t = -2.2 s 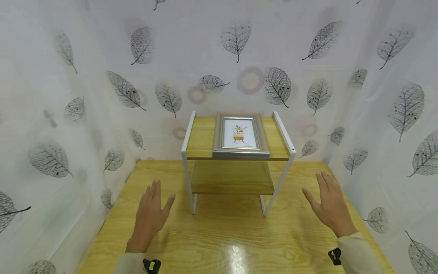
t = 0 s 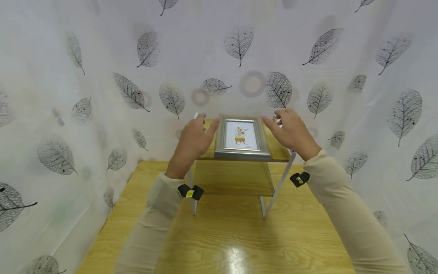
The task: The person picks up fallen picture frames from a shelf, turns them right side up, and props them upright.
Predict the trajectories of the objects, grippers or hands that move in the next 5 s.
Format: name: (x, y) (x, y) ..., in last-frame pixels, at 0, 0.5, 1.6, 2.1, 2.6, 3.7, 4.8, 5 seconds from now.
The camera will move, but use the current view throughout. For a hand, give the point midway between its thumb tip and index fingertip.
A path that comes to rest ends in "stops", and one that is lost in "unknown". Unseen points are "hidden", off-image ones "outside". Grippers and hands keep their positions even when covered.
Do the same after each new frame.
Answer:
silver picture frame with flower print: (241, 136) (241, 136) (241, 136) (241, 132) (243, 125) (243, 112) stops
left hand: (211, 115) (220, 137) (217, 140) (216, 137) (218, 134) (222, 121) stops
right hand: (269, 116) (261, 135) (266, 137) (266, 133) (267, 128) (267, 114) stops

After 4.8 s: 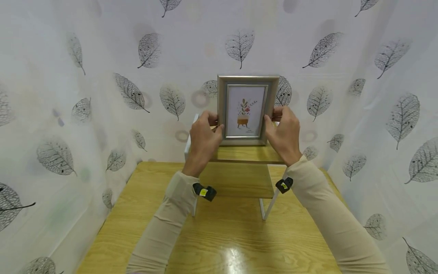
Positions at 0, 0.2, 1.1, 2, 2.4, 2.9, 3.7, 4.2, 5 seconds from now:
left hand: (220, 122) (220, 122) (220, 121) (220, 121) (219, 122) (220, 122) (222, 123) (224, 125) (230, 128)
right hand: (269, 114) (270, 115) (271, 114) (237, 73) (220, 80) (220, 82) (222, 83) (223, 84) (227, 86)

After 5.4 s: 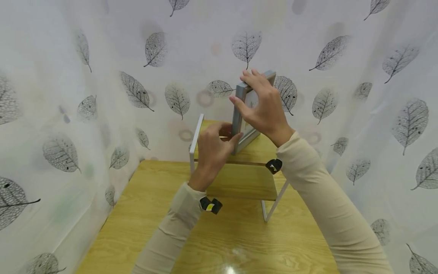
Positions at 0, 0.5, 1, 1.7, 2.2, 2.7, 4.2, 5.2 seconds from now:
silver picture frame with flower print: (251, 111) (252, 111) (254, 113) (256, 114) (260, 114) (261, 115) (260, 115) (257, 116)
left hand: (238, 130) (241, 131) (247, 133) (254, 135) (260, 135) (253, 131) (248, 145) (231, 141)
right hand: (235, 87) (238, 86) (242, 88) (248, 90) (253, 90) (254, 89) (253, 91) (246, 91)

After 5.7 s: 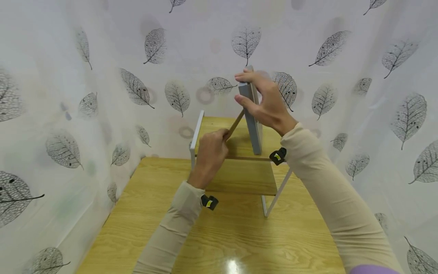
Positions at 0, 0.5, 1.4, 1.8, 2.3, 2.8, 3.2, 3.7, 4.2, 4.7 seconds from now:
left hand: (227, 137) (225, 136) (226, 135) (236, 130) (249, 131) (252, 131) (249, 130) (244, 130) (238, 128) (231, 125)
right hand: (236, 88) (232, 89) (231, 87) (230, 87) (231, 86) (232, 84) (237, 78) (247, 74) (253, 76) (259, 75)

